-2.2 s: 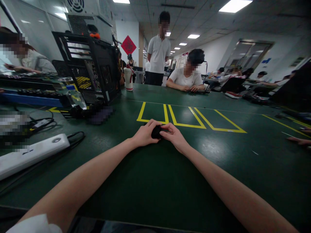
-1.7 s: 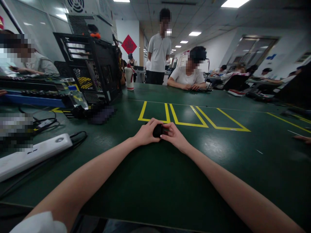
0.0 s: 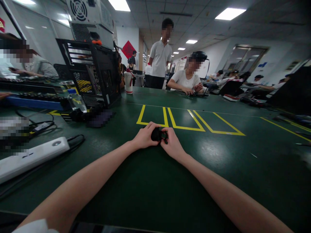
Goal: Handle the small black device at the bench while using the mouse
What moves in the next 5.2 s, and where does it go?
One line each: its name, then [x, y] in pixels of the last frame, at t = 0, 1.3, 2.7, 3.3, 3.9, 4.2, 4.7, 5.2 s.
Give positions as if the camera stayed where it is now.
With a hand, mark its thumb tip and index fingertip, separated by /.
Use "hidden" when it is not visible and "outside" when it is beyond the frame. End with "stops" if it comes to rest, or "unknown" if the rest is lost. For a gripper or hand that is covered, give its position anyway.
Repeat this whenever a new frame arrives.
black computer mouse: [157, 135] [164, 184] hidden [151, 129] [156, 135] stops
left hand: [158, 142]/[161, 128] [163, 199]/[172, 172] unknown
right hand: [163, 140]/[161, 131] [170, 191]/[171, 170] [197, 196]/[195, 185] [164, 137]/[163, 136] [161, 134]/[159, 127] [159, 140]/[158, 132] [159, 136]/[158, 132] [159, 139]/[157, 133]

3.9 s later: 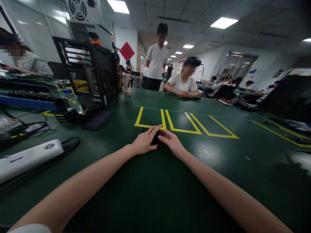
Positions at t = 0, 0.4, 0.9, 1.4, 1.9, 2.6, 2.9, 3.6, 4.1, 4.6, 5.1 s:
left hand: [158, 144]/[162, 126] [155, 147]/[158, 131] [155, 146]/[158, 131] [155, 147]/[157, 132] stops
right hand: [159, 137]/[158, 130] [158, 143]/[156, 135] [158, 139]/[157, 134] [157, 142]/[156, 135] [157, 140]/[155, 135] [157, 141]/[156, 135] [157, 139]/[157, 136] [157, 140]/[156, 135] [157, 140]/[156, 135] stops

